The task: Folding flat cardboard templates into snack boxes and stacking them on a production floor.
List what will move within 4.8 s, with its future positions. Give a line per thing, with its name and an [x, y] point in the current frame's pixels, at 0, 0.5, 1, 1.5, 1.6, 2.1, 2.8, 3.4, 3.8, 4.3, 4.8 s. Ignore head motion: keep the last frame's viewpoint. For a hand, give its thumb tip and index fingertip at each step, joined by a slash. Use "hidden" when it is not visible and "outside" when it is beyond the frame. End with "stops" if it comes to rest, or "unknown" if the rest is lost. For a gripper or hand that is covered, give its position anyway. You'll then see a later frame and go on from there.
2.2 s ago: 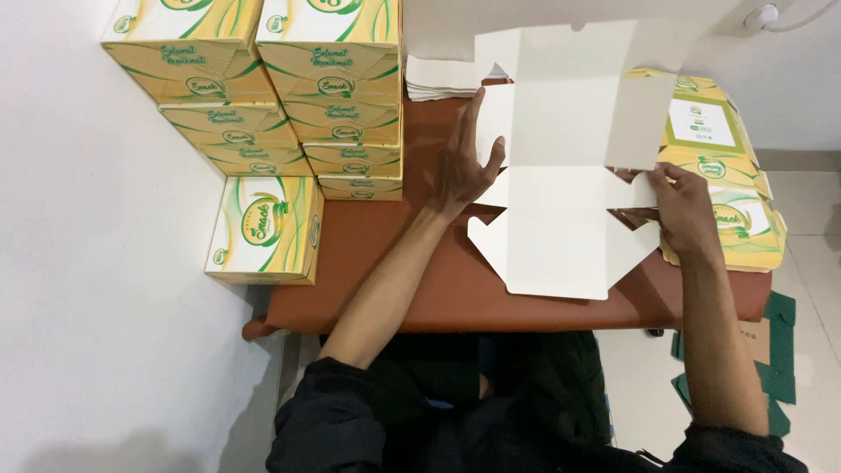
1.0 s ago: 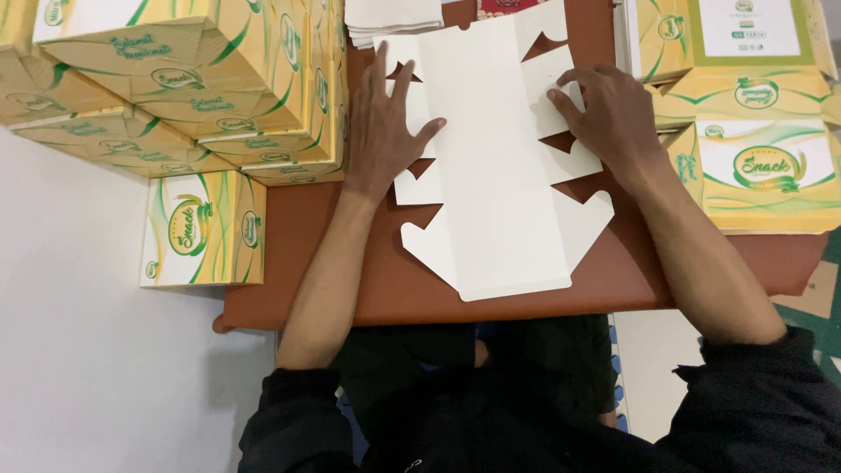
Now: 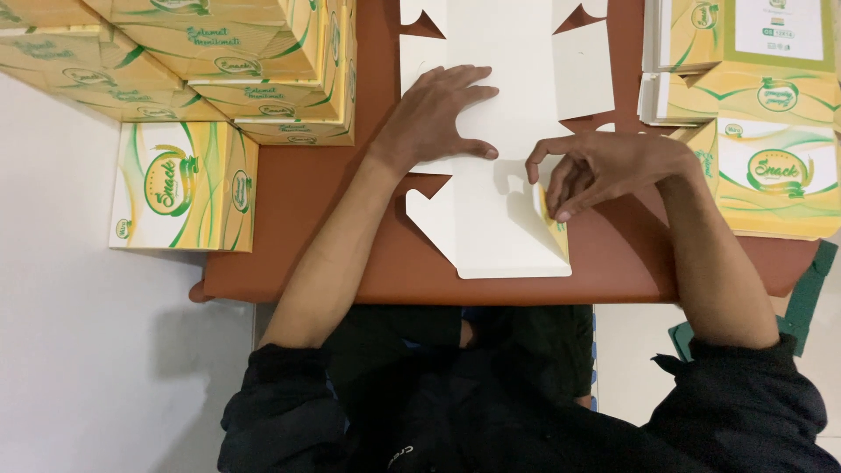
yellow and white snack box template: [507, 129] [506, 132] [512, 129] [511, 121] [517, 120] [532, 124] [519, 123] [528, 123] [522, 128] [512, 128] [513, 130]
left hand: [493, 162]/[494, 93] [493, 163]/[495, 95] [503, 162]/[501, 93] [476, 121]/[486, 90] [447, 127]/[422, 112] [532, 268]/[495, 210] [496, 237]/[465, 185] [468, 234]/[465, 213] [516, 281]/[499, 234] [511, 261]/[489, 240] [508, 271]/[481, 247]
right hand: [567, 223]/[536, 187] [549, 240]/[550, 219] [496, 230]/[527, 212] [489, 196]/[472, 172] [490, 193]/[462, 165] [498, 199]/[463, 154] [481, 197]/[454, 157] [547, 194]/[575, 195] [592, 218]/[549, 174] [540, 272]/[520, 207] [542, 277]/[521, 211]

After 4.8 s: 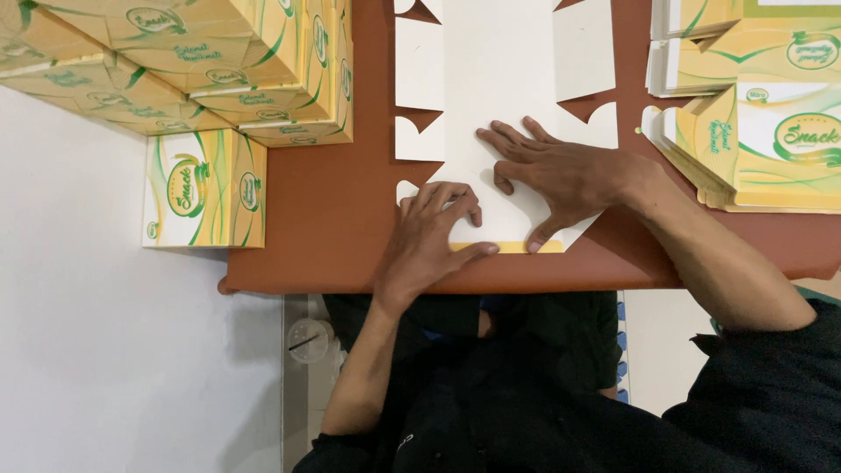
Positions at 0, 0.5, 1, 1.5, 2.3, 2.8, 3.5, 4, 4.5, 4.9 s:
yellow and white snack box template: [499, 112] [508, 112] [511, 108] [504, 108] [508, 111] [512, 100] [511, 107] [516, 110] [523, 118] [531, 127]
left hand: [499, 254]/[473, 231] [502, 276]/[494, 232] [504, 267]/[491, 225] [503, 265]/[493, 223] [438, 189]/[401, 154] [496, 189]/[491, 153] [497, 171]/[480, 133] [454, 148]/[466, 93] [479, 180]/[470, 159] [501, 278]/[497, 274]
right hand: [542, 260]/[518, 194] [568, 82]/[600, 87] [586, 43]/[586, 76] [557, 133]/[544, 121] [551, 138]/[541, 138] [543, 140]/[515, 106] [531, 142]/[502, 136] [561, 101]/[553, 92] [586, 126]/[609, 116] [583, 131]/[589, 110]

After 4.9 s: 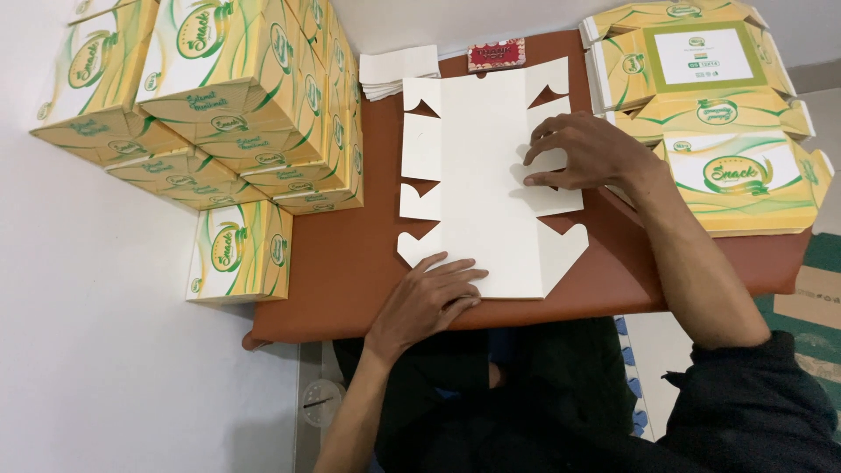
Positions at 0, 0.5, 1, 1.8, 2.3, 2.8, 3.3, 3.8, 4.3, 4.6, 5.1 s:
yellow and white snack box template: [488, 181] [472, 179] [475, 142] [468, 163] [464, 161] [466, 161] [465, 161] [469, 164] [464, 147] [464, 144] [461, 155]
left hand: [478, 302]/[475, 299] [450, 203]/[452, 192] [440, 133]/[392, 74] [443, 165]/[427, 129] [453, 173]/[437, 133] [468, 179]/[459, 140] [465, 181]/[467, 146] [456, 179]/[453, 144] [459, 176]/[422, 104] [453, 171]/[418, 97] [415, 165]/[429, 178]
right hand: [530, 181]/[535, 166] [573, 218]/[539, 192] [537, 144]/[543, 137] [493, 153]/[520, 139] [474, 178]/[473, 132] [473, 186]/[472, 132] [480, 165]/[474, 131] [485, 173]/[482, 129] [494, 165]/[501, 85] [496, 158]/[501, 81] [542, 132]/[518, 158]

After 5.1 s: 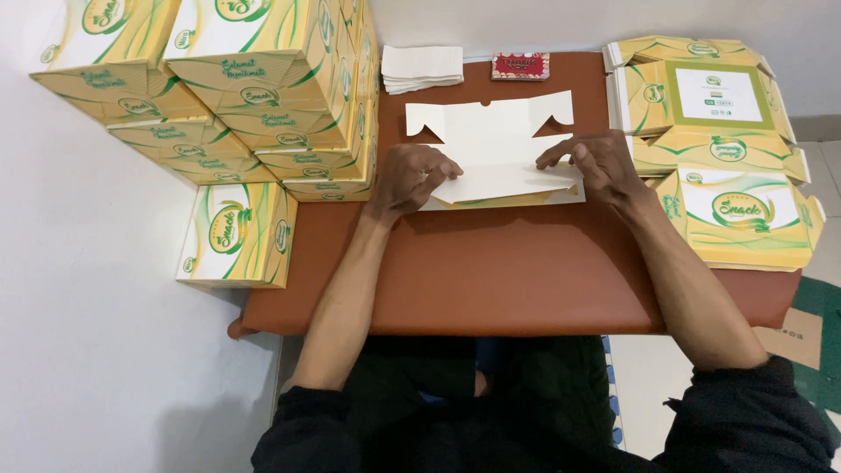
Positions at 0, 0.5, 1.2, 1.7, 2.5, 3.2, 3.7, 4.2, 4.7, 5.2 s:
yellow and white snack box template: [494, 158] [495, 170] [496, 171] [505, 181] [510, 194] [486, 213] [486, 213] [491, 194] stops
left hand: [448, 162]/[457, 177] [476, 195]/[480, 172] [495, 194]/[492, 159] [485, 209]/[499, 186] [499, 210]/[476, 164] [454, 226]/[510, 192] [448, 205]/[469, 158] [437, 149]/[436, 137] [430, 141]/[438, 120] [487, 176]/[498, 152]
right hand: [581, 143]/[547, 167] [519, 186]/[525, 180] [503, 190]/[495, 164] [521, 166]/[517, 133] [548, 149]/[576, 173] [522, 189]/[512, 161] [520, 182]/[517, 156] [550, 137]/[558, 136] [556, 123]/[560, 123] [582, 110]/[589, 111]

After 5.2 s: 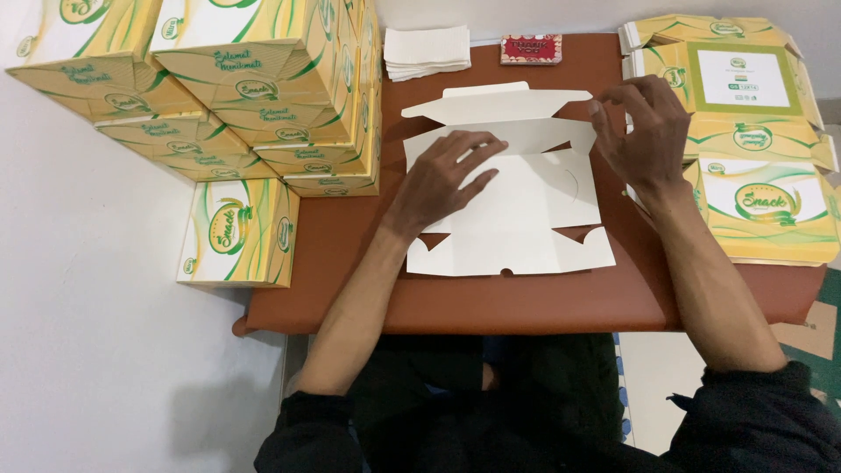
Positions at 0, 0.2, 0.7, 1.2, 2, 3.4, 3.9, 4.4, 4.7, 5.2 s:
yellow and white snack box template: [499, 184] [501, 182] [501, 179] [501, 178] [500, 176] [497, 154] [493, 150] [495, 149] [503, 156] [498, 164]
left hand: [494, 171]/[506, 146] [502, 188]/[515, 162] [499, 204]/[503, 184] [499, 204]/[504, 185] [497, 206]/[504, 185] [468, 194]/[474, 176] [477, 211]/[469, 185] [477, 172]/[425, 207] [477, 228]/[465, 230] [456, 249]/[469, 230]
right hand: [595, 100]/[603, 101] [573, 119]/[580, 128] [570, 125]/[580, 129] [571, 122]/[564, 124] [558, 144]/[564, 147] [532, 196]/[511, 169] [490, 213]/[484, 164] [559, 208]/[559, 178] [611, 220]/[581, 212] [543, 244]/[533, 211]

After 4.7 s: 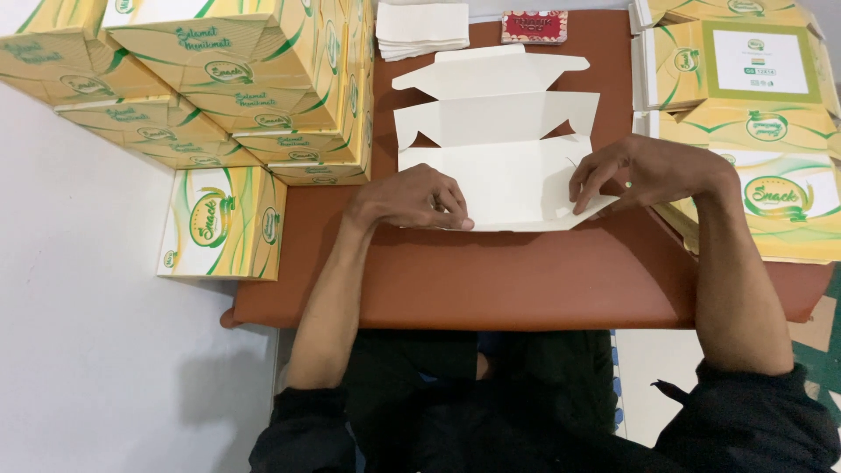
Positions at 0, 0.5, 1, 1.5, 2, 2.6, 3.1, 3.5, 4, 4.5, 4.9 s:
yellow and white snack box template: [499, 152] [494, 161] [488, 162] [492, 162] [494, 161] [493, 162] [494, 160] [497, 163] [500, 165] stops
left hand: [469, 229]/[458, 230] [449, 249]/[462, 229] [453, 225]/[456, 221] [458, 175]/[448, 203] [477, 223]/[473, 220] [481, 256]/[494, 222] [479, 202]/[433, 228] [445, 255]/[435, 230] [459, 254]/[468, 200] [487, 225]/[489, 180] [483, 224]/[488, 183]
right hand: [610, 221]/[580, 212] [539, 246]/[529, 210] [531, 254]/[526, 247] [537, 252]/[527, 248] [538, 251]/[529, 237] [538, 253]/[526, 239] [535, 183]/[534, 207] [565, 183]/[556, 214] [566, 239]/[556, 200] [564, 136]/[565, 132] [564, 125]/[549, 117]

